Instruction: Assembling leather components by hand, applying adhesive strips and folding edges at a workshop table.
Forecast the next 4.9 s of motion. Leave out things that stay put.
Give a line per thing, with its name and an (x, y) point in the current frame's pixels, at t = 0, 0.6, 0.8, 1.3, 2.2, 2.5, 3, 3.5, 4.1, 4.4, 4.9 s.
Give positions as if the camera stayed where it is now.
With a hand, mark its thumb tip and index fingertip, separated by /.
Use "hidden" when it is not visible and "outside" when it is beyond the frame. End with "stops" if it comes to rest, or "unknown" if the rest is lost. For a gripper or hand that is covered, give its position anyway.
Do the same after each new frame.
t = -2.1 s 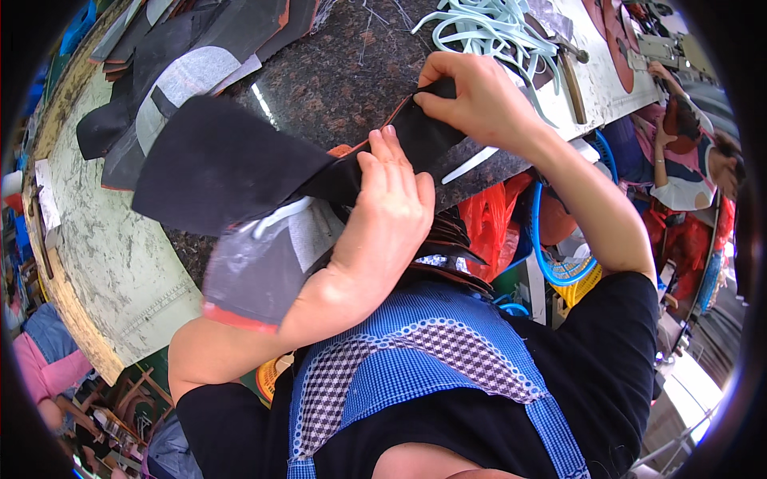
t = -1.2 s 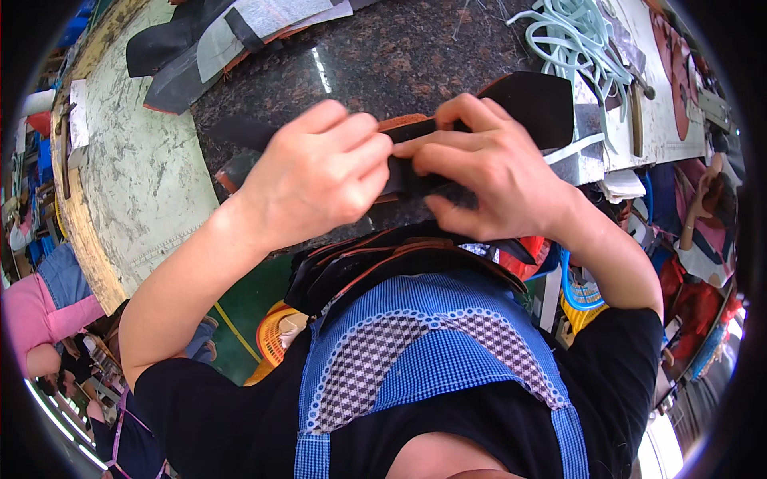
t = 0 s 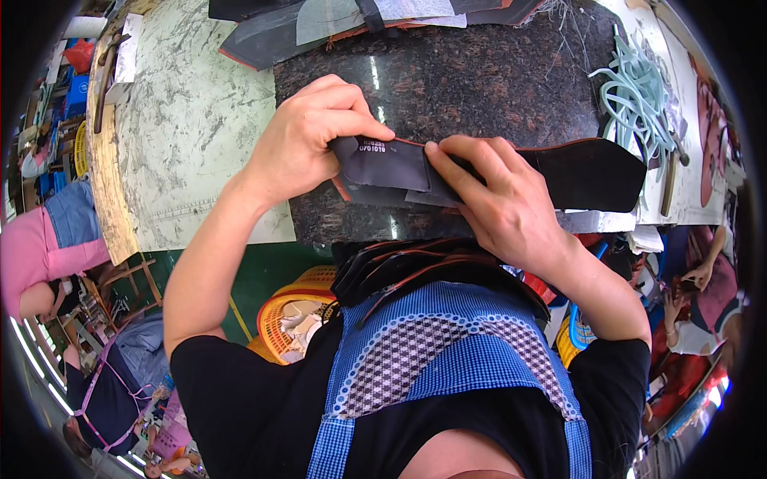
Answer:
black leather shoe upper with lining: (434, 177) (453, 177) (476, 179) (443, 259) (453, 260) stops
black leather shoe upper with lining: (357, 14) (357, 14) (357, 14) (357, 14) outside (438, 140) (435, 154) stops
light blue adhesive foam strip: hidden hidden hidden hidden hidden (688, 123) (658, 121) (631, 62) (693, 173) (689, 141) (686, 139)
left hand: (356, 158)/(384, 131) (352, 168)/(378, 144) (432, 225)/(467, 202) (337, 53)/(350, 26) outside (441, 214)/(449, 194) (650, 109)/(632, 106) (607, 21)/(600, 35) (694, 150)/(676, 144) (676, 157)/(664, 130) (679, 133)/(673, 129)
right hand: (461, 198)/(438, 147) (506, 219)/(493, 197) (515, 221)/(501, 202) (455, 303)/(453, 287) (612, 92)/(605, 71) (703, 93)/(686, 77) (673, 123)/(658, 115) (686, 125)/(678, 117) (717, 193)/(713, 169) (690, 159)/(686, 141) (688, 152)/(675, 134)

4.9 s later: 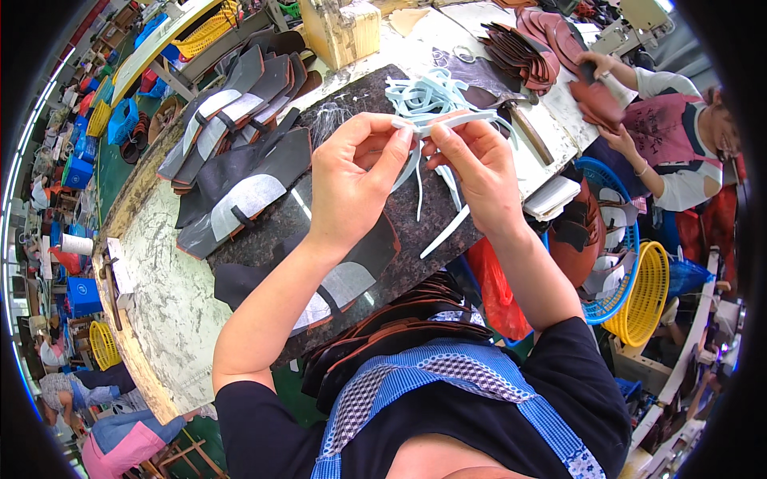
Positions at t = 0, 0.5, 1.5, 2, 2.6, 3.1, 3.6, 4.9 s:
black leather shoe upper with lining: (333, 275) (333, 275) (333, 275) (333, 275) (333, 275) (333, 275) (333, 275) (350, 270)
light blue adhesive foam strip: (425, 125) (423, 119) (409, 142) (412, 139) (419, 143) (413, 110) (375, 223) (317, 316)
left hand: (407, 134)/(409, 134) (420, 149)/(414, 136) (403, 157)/(403, 143) (406, 157)/(400, 152) (409, 154)/(408, 150) (376, 105)/(415, 132) (357, 248)/(349, 217) (337, 365)/(318, 339)
right hand: (432, 132)/(422, 131) (446, 116)/(431, 112) (418, 152)/(422, 137) (424, 145)/(424, 136) (434, 146)/(430, 143) (428, 104)/(384, 85) (392, 213)/(356, 182) (313, 317)/(326, 316)

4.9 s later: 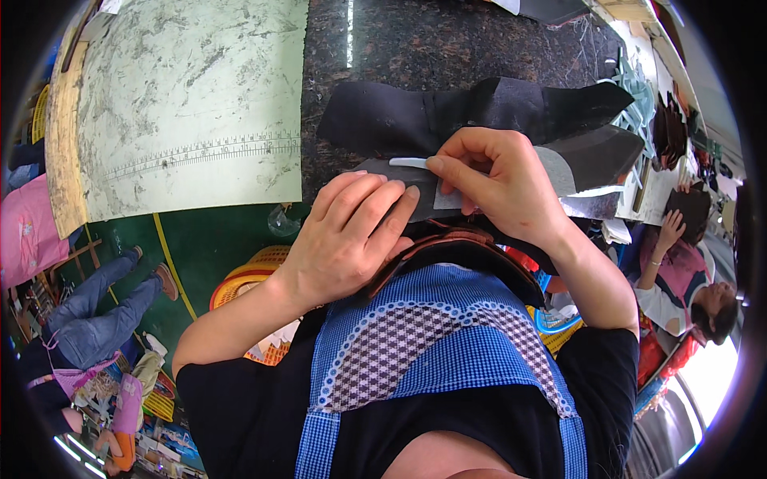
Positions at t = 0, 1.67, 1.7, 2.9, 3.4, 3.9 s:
black leather shoe upper with lining: (473, 138) (425, 142) (426, 140) (421, 176) (439, 165) (415, 166)
light blue adhesive foam strip: (434, 165) (467, 150) (468, 148) hidden hidden hidden
left hand: (404, 240)/(411, 194) (489, 208)/(512, 170) (493, 209)/(518, 167) (517, 195)/(516, 190) (448, 147)/(466, 137) (373, 144)/(403, 123)
right hand: (435, 164)/(440, 171) (557, 151)/(561, 150) (556, 149)/(560, 148) (570, 156)/(568, 129) (546, 177)/(536, 162) (450, 186)/(448, 137)

